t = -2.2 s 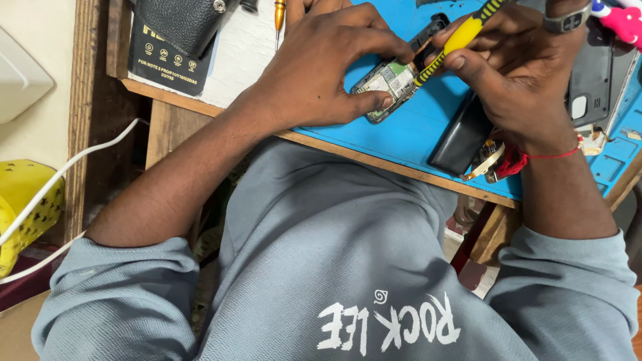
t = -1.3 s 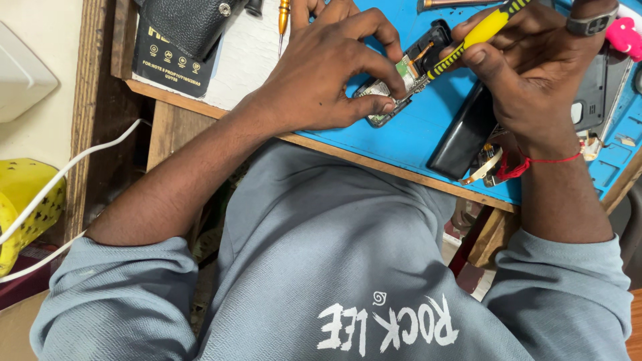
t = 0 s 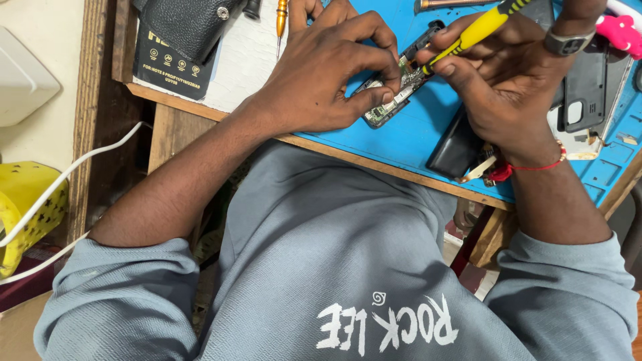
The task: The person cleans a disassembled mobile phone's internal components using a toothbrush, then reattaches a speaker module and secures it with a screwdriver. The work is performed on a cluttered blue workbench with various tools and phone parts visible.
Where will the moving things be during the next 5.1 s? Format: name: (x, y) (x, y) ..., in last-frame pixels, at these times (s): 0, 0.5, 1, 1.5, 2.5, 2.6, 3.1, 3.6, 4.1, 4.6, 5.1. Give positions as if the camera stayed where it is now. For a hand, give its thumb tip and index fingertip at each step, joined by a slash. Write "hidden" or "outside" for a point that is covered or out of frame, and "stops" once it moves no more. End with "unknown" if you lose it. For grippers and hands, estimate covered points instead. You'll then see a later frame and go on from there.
yellow and black screwdriver: (478, 31) (480, 33) (457, 47) (455, 46) (444, 86) (443, 87) (433, 90) (432, 99) (437, 95) (436, 103) (436, 105)
right hand: (443, 63)/(504, 2) (444, 63)/(485, 17) (438, 79)/outside (430, 76)/outside (449, 98)/(506, 58) (441, 102)/(503, 59) (418, 110)/(478, 71) (423, 114)/(476, 83) (431, 114)/(494, 79) (427, 122)/(482, 93) (428, 125)/(482, 94)

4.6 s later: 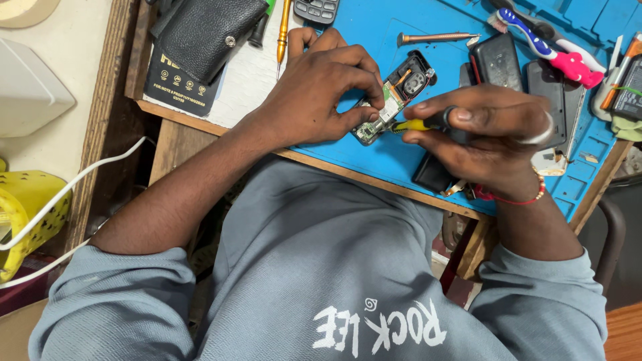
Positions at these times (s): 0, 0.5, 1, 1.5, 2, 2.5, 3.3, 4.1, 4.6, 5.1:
yellow and black screwdriver: (420, 124) (421, 126) (417, 126) (410, 128) (411, 127) (421, 124) (409, 134) (418, 132) (411, 133) (409, 131)
right hand: (413, 141)/(461, 115) (415, 144)/(461, 116) (418, 144)/(460, 117) (420, 144)/(448, 126) (407, 143)/(448, 121) (408, 145)/(456, 114) (412, 143)/(440, 129) (409, 150)/(453, 129) (409, 152)/(445, 132) (419, 138)/(440, 120)

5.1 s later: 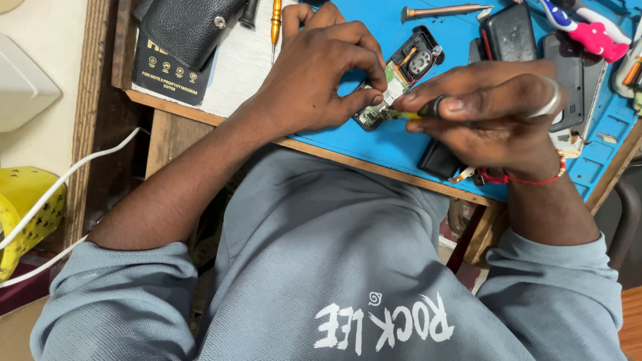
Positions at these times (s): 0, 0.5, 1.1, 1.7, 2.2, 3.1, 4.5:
yellow and black screwdriver: (414, 114) (413, 106) (415, 119) (421, 108) (417, 124) (416, 101) (547, 9)
right hand: (425, 121)/(447, 102) (398, 123)/(441, 91) (423, 127)/(441, 117) (440, 113)/(457, 102) (423, 129)/(435, 126) (426, 115)/(455, 90) outside

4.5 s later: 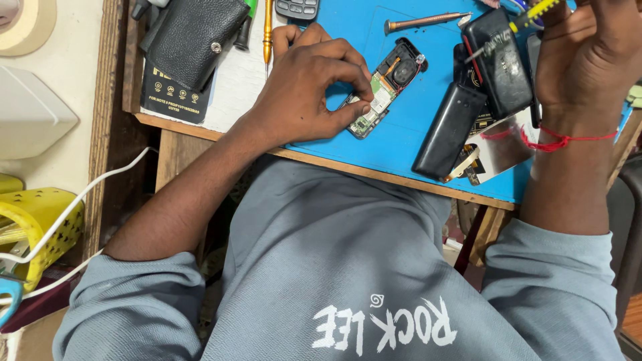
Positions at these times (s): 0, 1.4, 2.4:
yellow and black screwdriver: (537, 10) (473, 7) (472, 13)
opened phone with exposed circuit board: (384, 89) (385, 101) (381, 104)
left hand: (365, 109)/(358, 104) (363, 120)/(357, 113) (389, 86)/(385, 71)
right hand: outside outside (501, 3)/outside

